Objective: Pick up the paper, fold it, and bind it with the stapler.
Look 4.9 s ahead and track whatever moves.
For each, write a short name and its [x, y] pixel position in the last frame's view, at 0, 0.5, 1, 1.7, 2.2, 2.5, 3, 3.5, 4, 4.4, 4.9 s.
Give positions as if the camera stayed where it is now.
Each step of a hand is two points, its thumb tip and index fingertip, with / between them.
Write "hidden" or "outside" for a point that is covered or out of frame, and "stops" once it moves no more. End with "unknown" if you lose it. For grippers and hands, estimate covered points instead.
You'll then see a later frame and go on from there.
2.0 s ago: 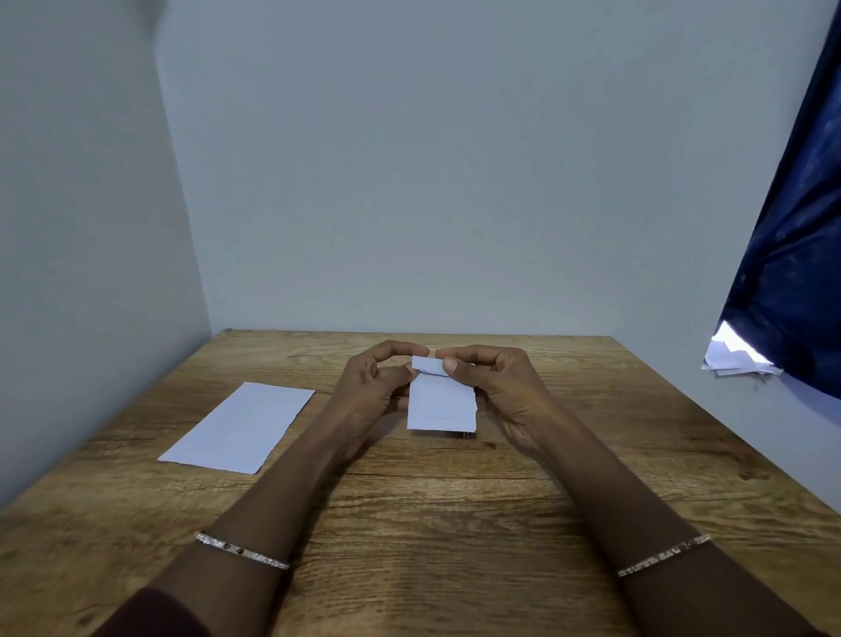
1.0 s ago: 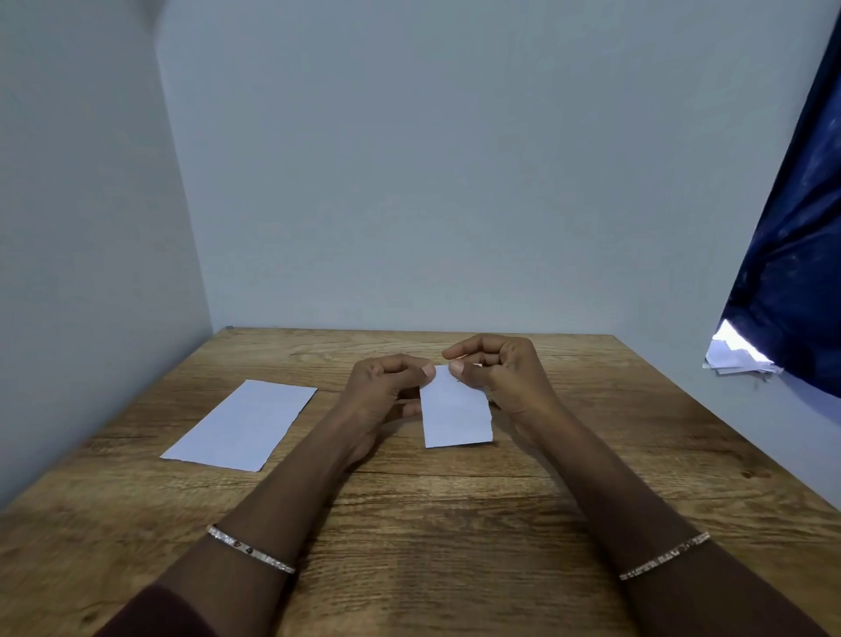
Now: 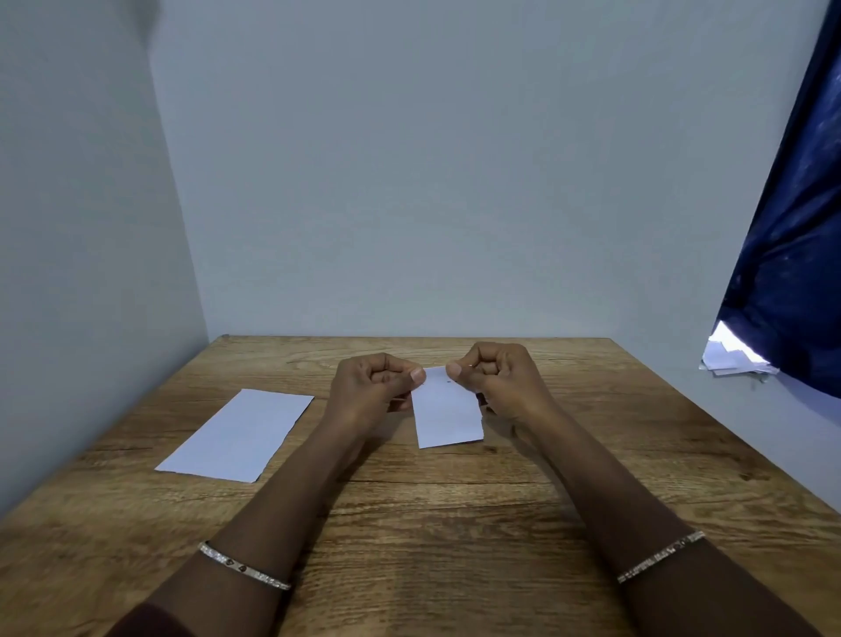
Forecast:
small folded white paper: [447, 408] [457, 372] [418, 336] [397, 340] [394, 332] [402, 329] [416, 330] [419, 331] [404, 329] [425, 339] [423, 337]
metal stapler with blue tip: hidden [451, 414] [451, 414] [449, 414] [442, 394] [436, 395] [435, 395] [439, 397] [438, 381] [479, 383] [476, 379]
left hand: [422, 372]/[418, 378] [385, 327]/[397, 371] [413, 365]/[411, 376] [404, 380]/[394, 384] [393, 372]/[392, 374] [398, 367]/[397, 372] [409, 370]/[404, 375] [412, 372]/[407, 376] [398, 363]/[394, 367] [415, 376]/[404, 366] [406, 361]/[408, 368]
right hand: [444, 366]/[460, 380] [468, 337]/[467, 340] [450, 357]/[445, 345] [430, 404]/[465, 402] [433, 392]/[432, 387] [431, 391]/[424, 388] [429, 391]/[421, 387] [430, 393]/[423, 390] [436, 373]/[426, 376] [437, 364]/[454, 368] [436, 356]/[445, 370]

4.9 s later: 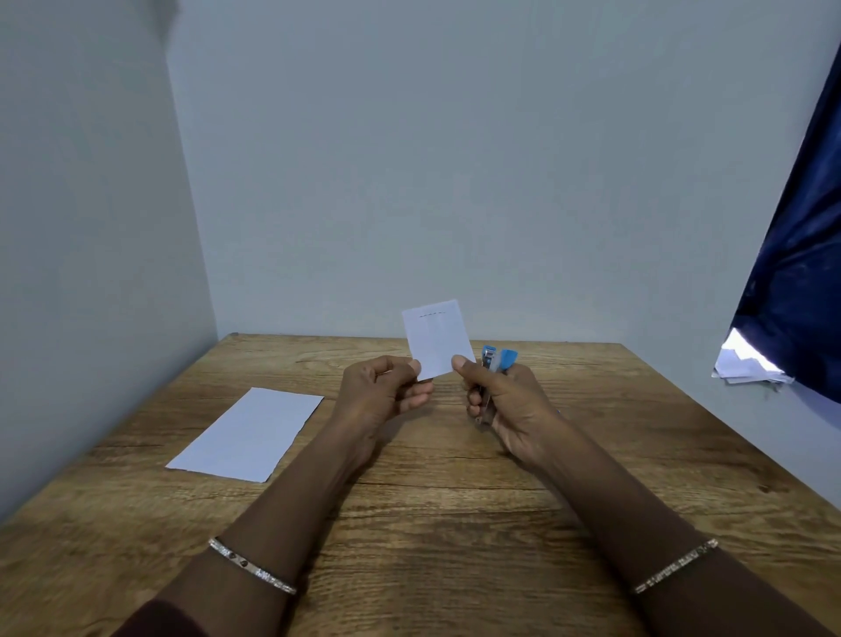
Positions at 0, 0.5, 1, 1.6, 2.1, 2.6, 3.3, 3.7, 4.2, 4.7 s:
small folded white paper: [438, 339] [427, 324] [444, 330] [446, 332] [442, 333] [444, 335] [427, 334] [429, 334] [433, 336] [411, 331]
metal stapler with blue tip: [491, 382] [463, 401] [460, 396] [462, 398] [460, 397] [463, 398] [466, 391] [464, 394] [467, 396] [474, 405]
left hand: [420, 362]/[422, 369] [418, 362]/[415, 364] [430, 363]/[428, 371] [434, 365]/[431, 370] [429, 365]/[427, 368] [429, 367]/[428, 372] [423, 360]/[424, 368] [423, 359]/[421, 364] [428, 363]/[424, 367] [418, 365]/[410, 354]
right hand: [451, 358]/[459, 372] [438, 370]/[430, 375] [444, 381]/[438, 377] [447, 382]/[443, 380] [450, 378]/[440, 375] [444, 382]/[443, 381] [452, 375]/[444, 364] [450, 379]/[444, 367] [448, 381]/[446, 374] [433, 394]/[466, 375]

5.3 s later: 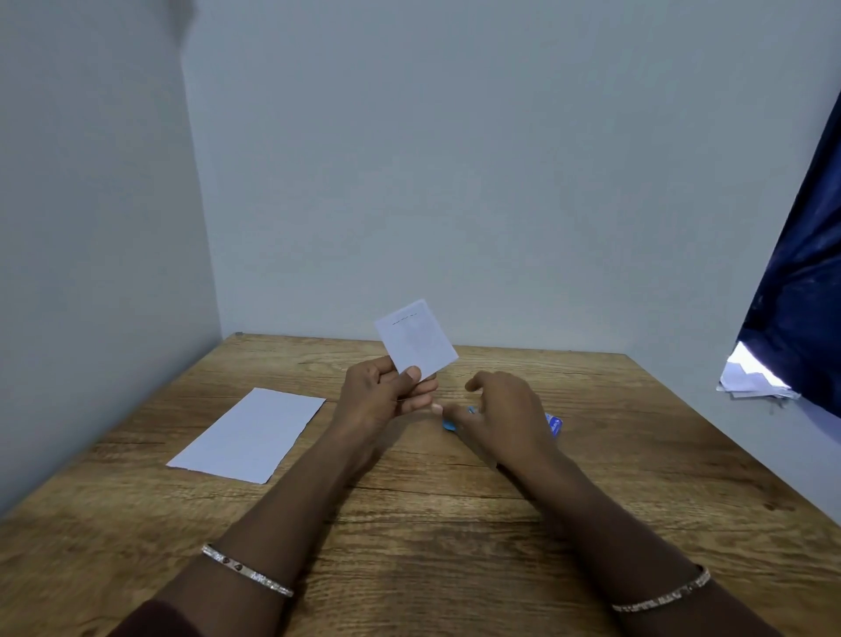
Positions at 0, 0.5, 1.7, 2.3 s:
small folded white paper: [415, 340] [438, 363] [433, 381] [399, 423]
left hand: [419, 368]/[424, 364] [421, 358]/[408, 341] [419, 368]/[427, 353] [349, 371]/[382, 370]
right hand: [436, 398]/[468, 387] [461, 370]/[458, 365] [454, 366]/[458, 350] [423, 432]/[416, 428]

